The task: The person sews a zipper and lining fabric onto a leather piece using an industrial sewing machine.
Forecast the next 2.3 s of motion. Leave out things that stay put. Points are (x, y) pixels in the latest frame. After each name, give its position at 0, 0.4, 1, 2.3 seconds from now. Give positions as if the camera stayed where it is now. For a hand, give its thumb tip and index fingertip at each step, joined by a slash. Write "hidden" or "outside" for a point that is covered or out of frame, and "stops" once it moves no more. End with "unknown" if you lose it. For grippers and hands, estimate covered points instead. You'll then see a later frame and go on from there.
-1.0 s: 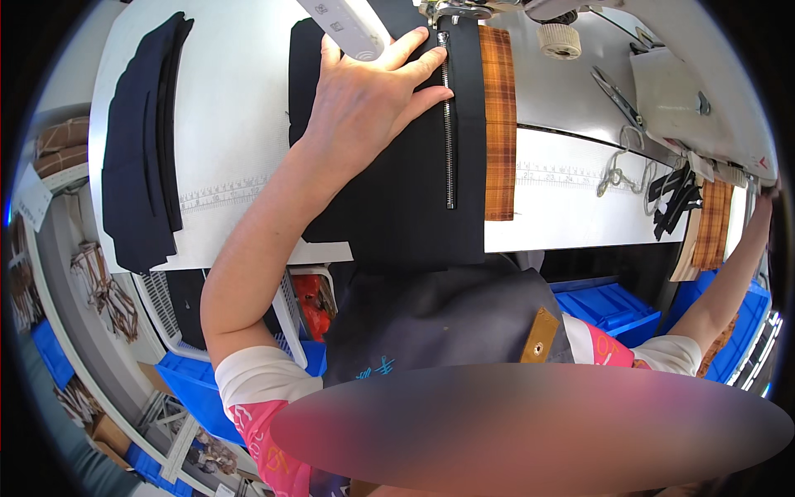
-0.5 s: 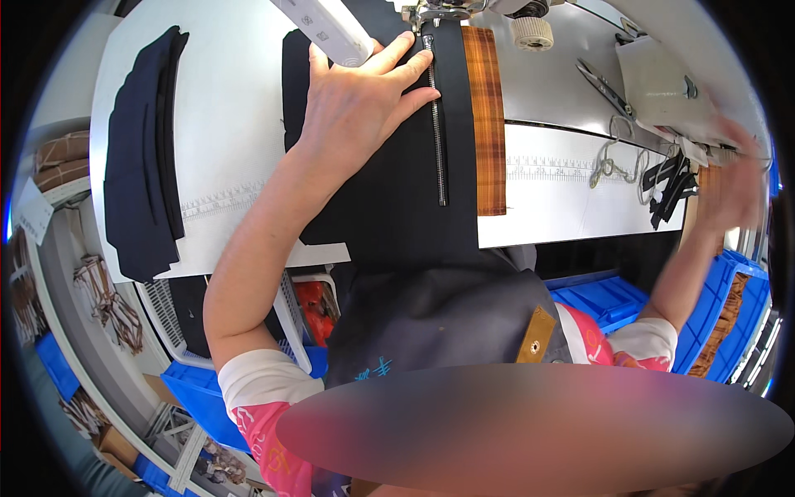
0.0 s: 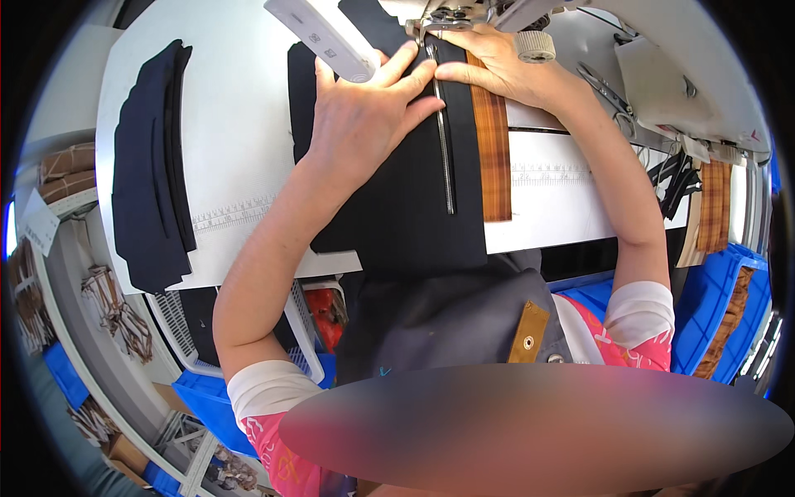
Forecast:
black panel with zipper and plaid lining: (416, 153) (415, 151) (415, 144) (412, 137)
right hand: (443, 72)/(439, 32) (455, 79)/(441, 53) (459, 70)/(441, 45) (461, 64)/(441, 39)

